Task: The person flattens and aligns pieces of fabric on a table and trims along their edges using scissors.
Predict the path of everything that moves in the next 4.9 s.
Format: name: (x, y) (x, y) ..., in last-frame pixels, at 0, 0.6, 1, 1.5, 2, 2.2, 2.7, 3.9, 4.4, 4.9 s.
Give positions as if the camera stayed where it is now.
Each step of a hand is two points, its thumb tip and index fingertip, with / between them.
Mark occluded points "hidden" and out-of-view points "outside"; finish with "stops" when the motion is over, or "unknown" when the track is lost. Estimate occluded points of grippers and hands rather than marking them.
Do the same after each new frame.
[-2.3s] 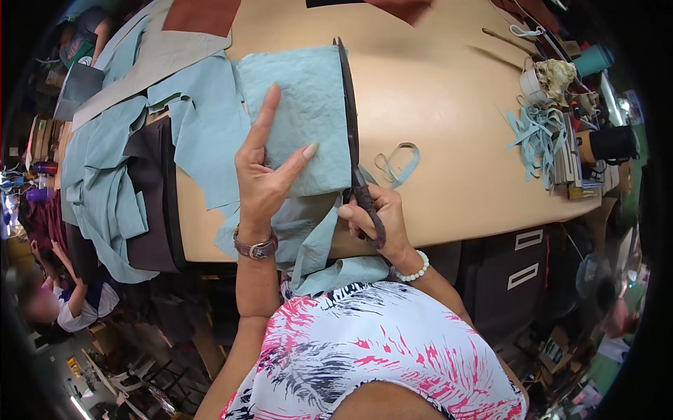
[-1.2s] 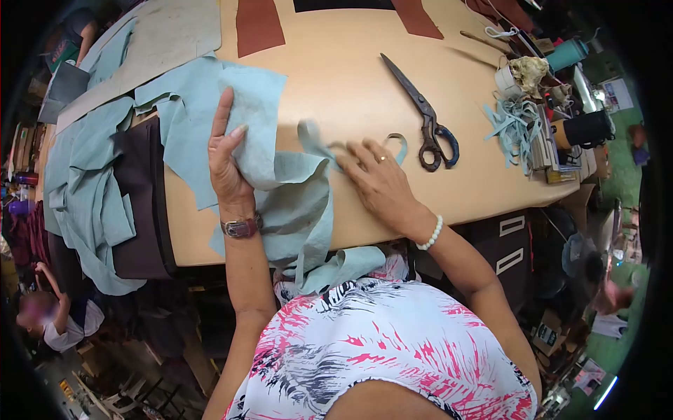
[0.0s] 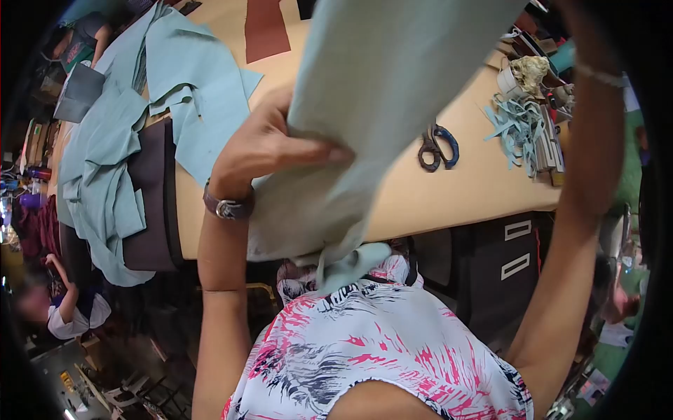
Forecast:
large black scissors: (433, 139) (433, 139) (433, 139) (433, 139) (443, 161) (449, 199) (432, 194) (432, 199) (428, 183) (429, 186)
large light blue fabric panel: (363, 115) (198, 33) (274, 134) (261, 135) (245, 138) (252, 134) (253, 135) stops
left hand: (328, 150)/(334, 88) (91, 51)/(85, 35) (138, 183)/(133, 167) (247, 122)/(247, 91) (392, 139)/(398, 131) (396, 140)/(402, 132) (402, 150)/(410, 141) (404, 153)/(412, 145) stops
right hand: outside outside (456, 117)/(449, 108) (424, 114)/(432, 99) (451, 209)/(456, 203) (448, 239)/(454, 239) (430, 229)/(433, 236) (427, 236)/(433, 244) (427, 212)/(429, 223) (424, 220)/(430, 229)

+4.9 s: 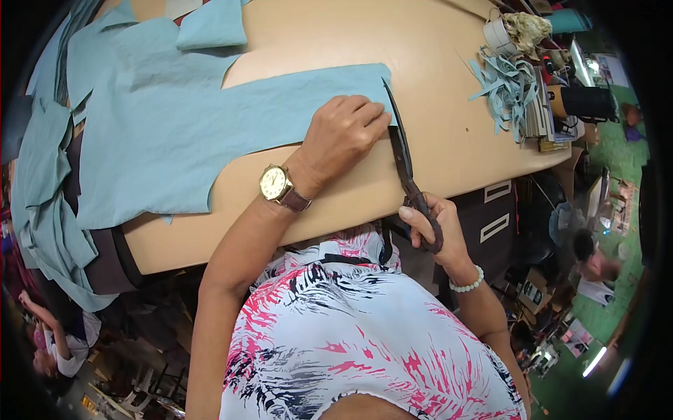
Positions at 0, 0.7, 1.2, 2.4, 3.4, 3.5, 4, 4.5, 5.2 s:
large black scissors: (406, 172) (407, 145) (434, 59) (420, 42) stops
large light blue fabric panel: (179, 131) (184, 117) (191, 97) (166, 122) (149, 129) (150, 128) (65, 162) (129, 116) (149, 96)
short light blue fabric offcut: hidden hidden (398, 85) (435, 74) hidden hidden hidden hidden hidden
left hand: (373, 127)/(385, 117) (368, 131)/(383, 114) (382, 142)/(386, 97) (361, 114)/(357, 95) (107, 194)/(85, 195) (111, 205)/(96, 204) unknown
right hand: (399, 209)/(405, 215) (406, 198)/(419, 206) (433, 101)/(452, 106) (460, 71)/(461, 64) (257, 100)/(258, 76) (263, 107)/(268, 92) (241, 169)/(232, 160) (310, 133)/(305, 95) (427, 82)/(436, 76)

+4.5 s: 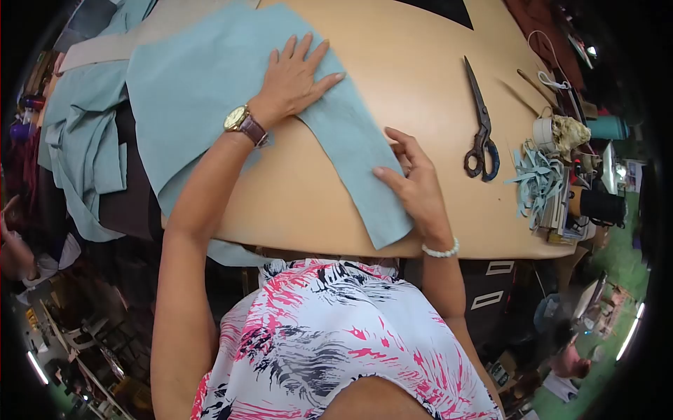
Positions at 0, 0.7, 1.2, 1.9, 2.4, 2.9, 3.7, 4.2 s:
large black scissors: (483, 124) (483, 128) (434, 252) (429, 246) (428, 242) (429, 246) (430, 249) (424, 237)
large light blue fabric panel: (226, 79) (257, 72) (266, 77) (269, 81) (270, 83) (271, 86) stops
left hand: (333, 72)/(324, 36) (400, 210)/(401, 161) (393, 215)/(407, 194) (397, 223)/(406, 208) unknown
right hand: (381, 169)/(388, 137) (477, 159)/(485, 156) (431, 300)/(446, 293) (427, 301)/(442, 288) (425, 300)/(439, 284) (426, 302)/(443, 291) (427, 301)/(446, 295) (428, 297)/(440, 285)

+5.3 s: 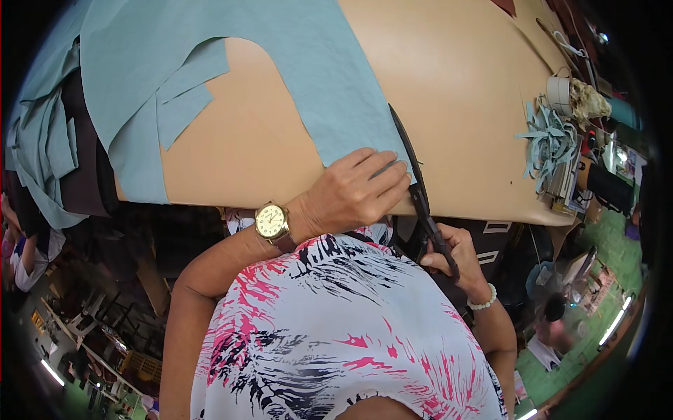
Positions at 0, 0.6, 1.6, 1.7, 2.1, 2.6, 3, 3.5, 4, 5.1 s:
large black scissors: (420, 195) (419, 178) (419, 183) (419, 184) (422, 183) (417, 170) (417, 170) (416, 177) (408, 182) (402, 157)
large light blue fabric panel: (223, 21) (222, 23) (223, 26) (223, 26) (223, 28) (223, 32) (221, 34) (229, 21) (236, 5) (232, 19)
left hand: (389, 191)/(403, 175) (390, 204)/(409, 187) (391, 211)/(407, 196) (391, 211)/(406, 197) (391, 211)/(406, 198) (392, 220)/(409, 206) (391, 222)/(408, 210) (389, 202)/(399, 158) (354, 120)/(368, 87) (360, 141)/(381, 120)
right hand: (416, 259)/(434, 254) (418, 256)/(428, 241) (412, 247)/(429, 244) (412, 247)/(429, 244) (418, 254)/(432, 245) (418, 243)/(427, 232) (415, 241)/(427, 231) (407, 238)/(425, 236) (406, 249)/(419, 248) (401, 241)/(416, 234)

